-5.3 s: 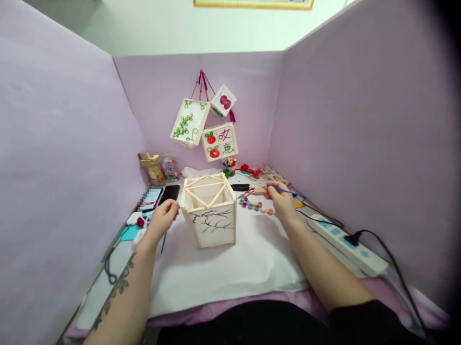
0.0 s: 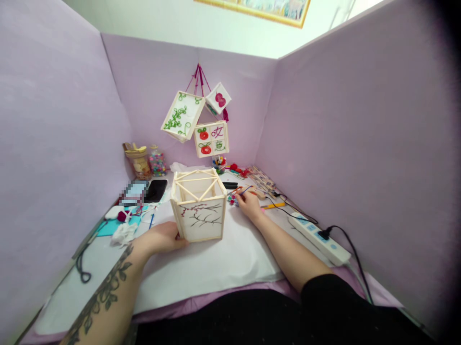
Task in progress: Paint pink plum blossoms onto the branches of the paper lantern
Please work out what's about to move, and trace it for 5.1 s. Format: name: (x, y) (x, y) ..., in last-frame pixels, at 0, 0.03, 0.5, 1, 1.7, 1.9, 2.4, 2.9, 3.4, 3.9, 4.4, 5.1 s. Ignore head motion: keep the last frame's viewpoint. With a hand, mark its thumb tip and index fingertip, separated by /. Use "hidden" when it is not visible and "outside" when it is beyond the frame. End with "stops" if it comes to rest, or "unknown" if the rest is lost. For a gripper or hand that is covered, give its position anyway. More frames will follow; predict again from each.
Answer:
wood-framed paper lantern with branch painting: (200, 206) (199, 206) (200, 206) (201, 207) (204, 208) (209, 210) (208, 205) (207, 208) (212, 216) stops
long blue paintbrush: (243, 192) (243, 192) (245, 191) (261, 189) (243, 210) (250, 206) (269, 197) (253, 198) (269, 212) (270, 212) (270, 217) (270, 218)
left hand: (186, 245)/(184, 241) (186, 245)/(184, 241) (185, 244)/(185, 239) (185, 240)/(182, 236) (188, 232)/(180, 241) (189, 221)/(178, 231) (192, 217)/(179, 225) (191, 219)/(176, 230) (193, 227)/(177, 238) (195, 231)/(178, 242) stops
right hand: (237, 195)/(236, 196) (236, 196)/(235, 197) (238, 194)/(237, 196) (250, 189)/(246, 189) (227, 216)/(237, 196) (231, 209)/(246, 190) (255, 191)/(253, 184) (229, 191)/(227, 186) (236, 201)/(234, 198) (235, 202)/(232, 202) stops

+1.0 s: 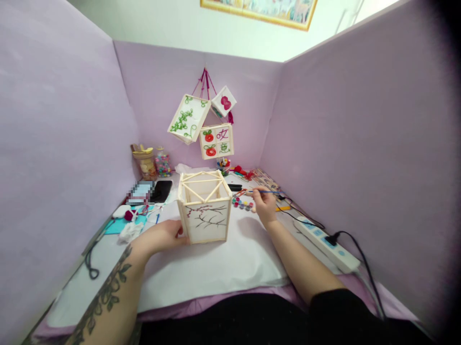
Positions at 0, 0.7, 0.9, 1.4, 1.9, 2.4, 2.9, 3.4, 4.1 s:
wood-framed paper lantern with branch painting: (205, 208) (209, 210) (214, 211) (213, 206) (212, 210) (217, 217) stops
long blue paintbrush: (266, 192) (248, 212) (256, 209) (275, 200) (259, 201) (276, 215) (277, 215) (276, 220) (276, 221)
left hand: (190, 241)/(187, 237) (193, 233)/(185, 241) (194, 222)/(183, 232) (197, 218)/(184, 226) (196, 220)/(181, 231) (198, 228)/(183, 239) (200, 232)/(184, 243) stops
right hand: (255, 191)/(251, 191) (231, 218)/(242, 198) (236, 211)/(251, 192) (261, 193)/(259, 186) (235, 193)/(233, 188) (241, 203)/(239, 200) (241, 204)/(238, 204) stops

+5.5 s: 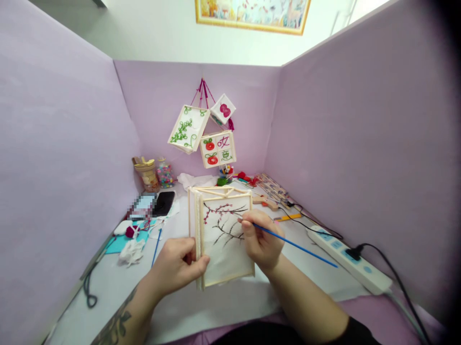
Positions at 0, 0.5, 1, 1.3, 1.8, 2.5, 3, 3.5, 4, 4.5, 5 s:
long blue paintbrush: (287, 241) (285, 240) (286, 240) (285, 240) (287, 240) (288, 240) (285, 239) (285, 240) (284, 238) (288, 231) (297, 242)
right hand: (245, 222)/(241, 223) (243, 222)/(240, 223) (245, 222)/(241, 224) (244, 222)/(240, 224) (245, 222)/(241, 224) (246, 222)/(243, 224) (245, 221)/(242, 223) (246, 221)/(241, 223) (246, 220)/(242, 221) (252, 215)/(250, 208) (248, 220)/(245, 219)

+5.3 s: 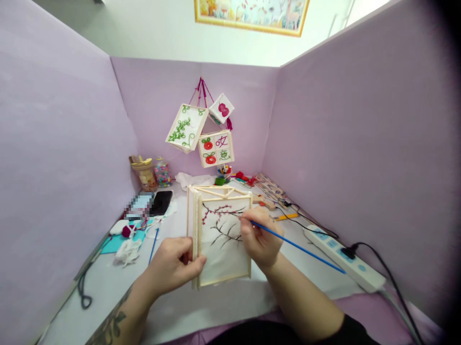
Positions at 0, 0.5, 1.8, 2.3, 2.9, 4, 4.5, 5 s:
long blue paintbrush: (290, 242) (287, 243) (287, 243) (283, 242) (292, 236) (286, 236) (283, 236) (278, 204)

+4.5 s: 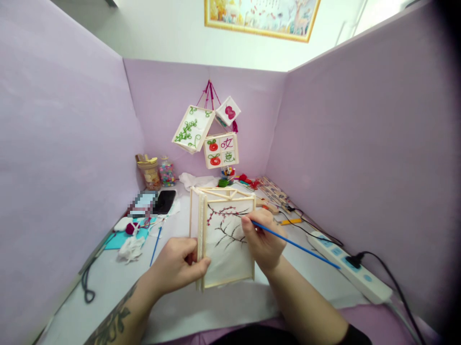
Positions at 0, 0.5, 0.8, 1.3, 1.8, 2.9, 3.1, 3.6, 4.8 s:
wood-framed paper lantern with branch painting: (225, 238) (220, 233) (220, 231) (215, 229) stops
long blue paintbrush: (289, 241) (283, 208) (281, 198) (261, 200) (259, 200) (258, 199) (258, 199) (255, 200) (253, 201)
left hand: (204, 257)/(190, 267) (202, 246)/(186, 259) (199, 242)/(184, 256) (196, 240)/(180, 253) stops

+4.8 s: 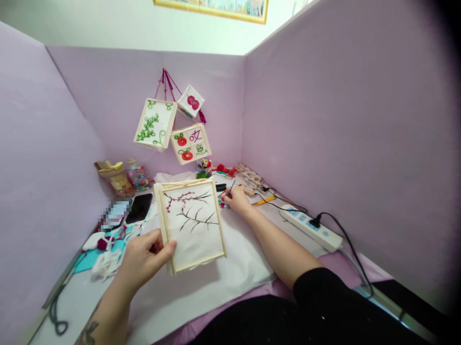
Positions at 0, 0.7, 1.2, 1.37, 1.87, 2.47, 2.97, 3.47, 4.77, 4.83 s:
wood-framed paper lantern with branch painting: (190, 225) (190, 225) (190, 226) (190, 226) (191, 226) (195, 226) (200, 227) stops
long blue paintbrush: (230, 191) (229, 190) (230, 189) (230, 189) (230, 189) (268, 178) (255, 216) (256, 229) stops
left hand: (171, 240)/(154, 257) (171, 240)/(156, 257) (172, 240)/(156, 257) (172, 240)/(156, 257) (172, 240)/(156, 257) (175, 243)/(160, 259) (178, 248)/(164, 262) stops
right hand: (225, 196)/(225, 198) (224, 196)/(225, 198) (226, 196)/(225, 198) (226, 197)/(225, 198) (226, 198)/(225, 199) (259, 175)/(247, 175) (219, 209)/(218, 207) (218, 214)/(215, 214) stops

